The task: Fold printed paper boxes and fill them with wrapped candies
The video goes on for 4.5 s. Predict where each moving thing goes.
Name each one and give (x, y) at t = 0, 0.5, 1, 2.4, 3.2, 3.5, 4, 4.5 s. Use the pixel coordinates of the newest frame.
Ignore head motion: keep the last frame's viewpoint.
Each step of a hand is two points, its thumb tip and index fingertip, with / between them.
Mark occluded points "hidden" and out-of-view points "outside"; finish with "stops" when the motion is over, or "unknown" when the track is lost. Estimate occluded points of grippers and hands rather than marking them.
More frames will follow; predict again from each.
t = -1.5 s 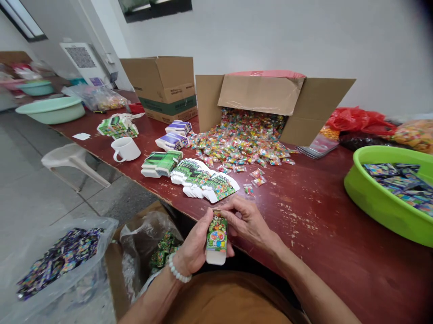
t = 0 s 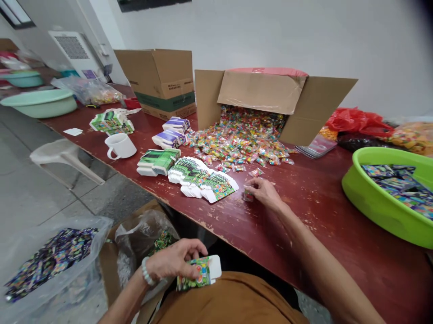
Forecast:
green printed paper box: (197, 273) (215, 235) (206, 232) (211, 241) hidden hidden hidden hidden
green printed paper box: (222, 186) (222, 186) (222, 186) (222, 186) (218, 187) (218, 190) (212, 243) (216, 242)
small wrapped candy: (247, 192) (221, 216) hidden hidden hidden hidden hidden hidden
left hand: (204, 279)/(207, 261) (222, 240)/(225, 225) (204, 205)/(220, 211) (212, 215)/(221, 209) (164, 222)/(160, 216) (185, 211)/(183, 199) (216, 245)/(236, 241) (220, 262)/(236, 247)
right hand: (245, 188)/(244, 187) (223, 205)/(225, 207) (226, 206)/(221, 210) (208, 253)/(208, 224) (226, 190)/(236, 183) (231, 185)/(235, 188) (221, 210)/(219, 212) (231, 219)/(221, 210)

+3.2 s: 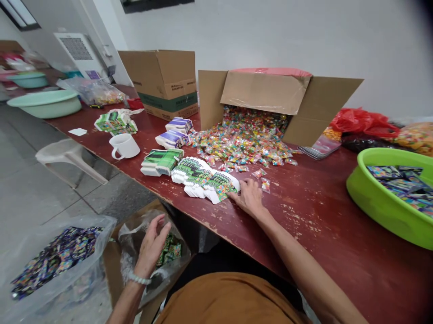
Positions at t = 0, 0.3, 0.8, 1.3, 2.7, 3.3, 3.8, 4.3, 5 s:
green printed paper box: (222, 188) (222, 191) (219, 245) (226, 243) (227, 254) (222, 230) (227, 222) (229, 238) (227, 238)
left hand: (168, 223)/(164, 216) (189, 211)/(187, 199) (222, 246)/(241, 243) (228, 263)/(242, 248) (236, 260)/(234, 265) (232, 230)/(234, 237) (226, 225)/(211, 200) (225, 217)/(226, 217) (220, 207)/(237, 215)
right hand: (230, 191)/(239, 184) (235, 187)/(239, 189) (227, 211)/(224, 214) (237, 220)/(226, 211) (246, 253)/(218, 222) (231, 221)/(228, 205) (232, 211)/(235, 197) (231, 211)/(236, 214) (229, 216)/(228, 218)

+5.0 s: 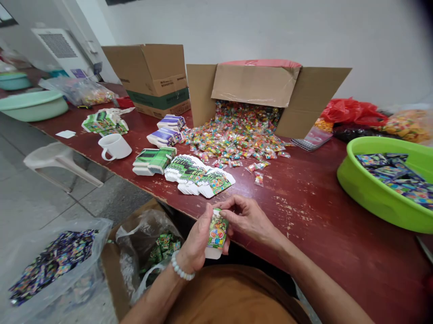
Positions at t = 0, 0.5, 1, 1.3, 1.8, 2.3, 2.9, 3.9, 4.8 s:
green printed paper box: (216, 232) (217, 229) (222, 229) (221, 250) (201, 231) (210, 228) (210, 230) (214, 232) (166, 240)
small wrapped candy: (259, 179) (259, 179) (259, 179) (258, 178) (231, 196) (209, 212) hidden hidden hidden
left hand: (211, 203)/(229, 210) (210, 205)/(230, 229) (222, 210)/(226, 204) (228, 248)/(225, 231) (205, 234)/(199, 229) (218, 227)/(218, 210) (209, 206)/(218, 206) (210, 203)/(224, 202) (166, 222)/(163, 218)
right hand: (220, 211)/(219, 213) (220, 205)/(223, 209) (228, 199)/(227, 203) (258, 178)/(260, 176) (236, 191)/(238, 194) (225, 205)/(223, 210) (221, 207)/(219, 196) (219, 212)/(217, 218) (216, 193)/(223, 174)

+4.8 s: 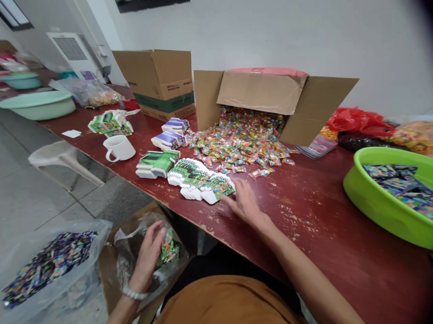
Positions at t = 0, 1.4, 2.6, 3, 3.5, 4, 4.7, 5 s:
green printed paper box: (221, 187) (219, 250) (220, 227) (222, 236) (217, 239) (216, 237) (220, 267) (195, 279)
left hand: (168, 228)/(165, 223) (222, 263)/(245, 250) (221, 222)/(212, 207) (222, 219)/(221, 217) (213, 209)/(229, 217) (213, 210)/(231, 215) (221, 260)/(219, 250) (198, 289)/(200, 274)
right hand: (220, 199)/(228, 180) (227, 211)/(222, 211) (225, 213)/(221, 204) (225, 214)/(224, 208) (223, 216)/(224, 221) (220, 214)/(222, 218) (257, 178)/(253, 173) (258, 177)/(255, 177)

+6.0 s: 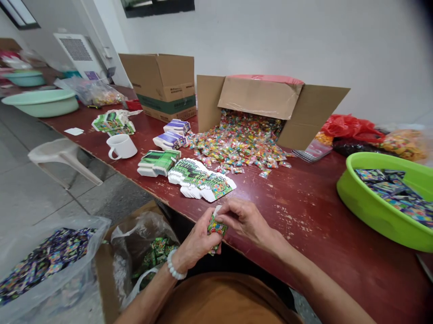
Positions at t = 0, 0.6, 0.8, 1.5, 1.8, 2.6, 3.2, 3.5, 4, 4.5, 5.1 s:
green printed paper box: (216, 232) (214, 234) (214, 237) (215, 234) (214, 235) (191, 232) hidden hidden hidden hidden hidden
green printed paper box: (219, 185) (219, 185) (219, 185) (219, 185) (219, 185) (219, 185) (218, 186) (216, 206) (215, 230) (218, 227) (219, 237)
left hand: (223, 237)/(226, 221) (215, 212)/(228, 215) (214, 210)/(225, 211) (215, 207)/(224, 202) (212, 206)/(225, 204) (191, 211)/(197, 205) (163, 213)/(160, 207) (203, 202)/(209, 198) (221, 237)/(236, 237) (225, 234)/(237, 236) (227, 244)/(235, 249)
right hand: (220, 216)/(221, 220) (219, 216)/(217, 210) (220, 215)/(218, 217) (217, 218)/(217, 218) (216, 216)/(219, 221) (195, 250)/(191, 212) (229, 186)/(234, 186) (230, 189)/(232, 191) (224, 203)/(217, 200) (223, 226)/(217, 216) (236, 229)/(227, 228)

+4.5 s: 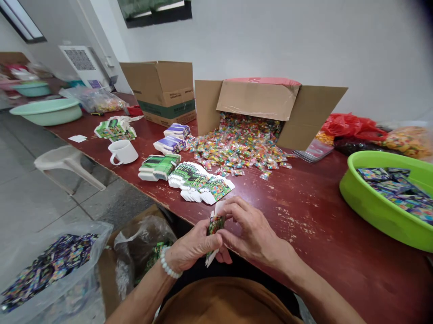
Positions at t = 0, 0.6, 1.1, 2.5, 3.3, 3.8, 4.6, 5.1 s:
green printed paper box: (214, 232) (216, 242) (217, 240) (221, 237) (214, 238) (220, 233) (220, 221) (219, 210)
small wrapped candy: (265, 175) (265, 175) (265, 175) (265, 175) (265, 175) (265, 175) (263, 176) (248, 195)
left hand: (223, 239)/(236, 240) (225, 249)/(234, 254) (231, 245)/(230, 257) (218, 215)/(221, 211) (212, 207)/(227, 221) (214, 208)/(234, 232) (226, 212)/(223, 205) (215, 205)/(207, 201)
right hand: (222, 230)/(216, 220) (235, 233)/(226, 232) (230, 242)/(215, 210) (225, 210)/(226, 214) (221, 215)/(218, 216) (220, 211)/(224, 212) (263, 178)/(260, 170) (250, 189)/(248, 186)

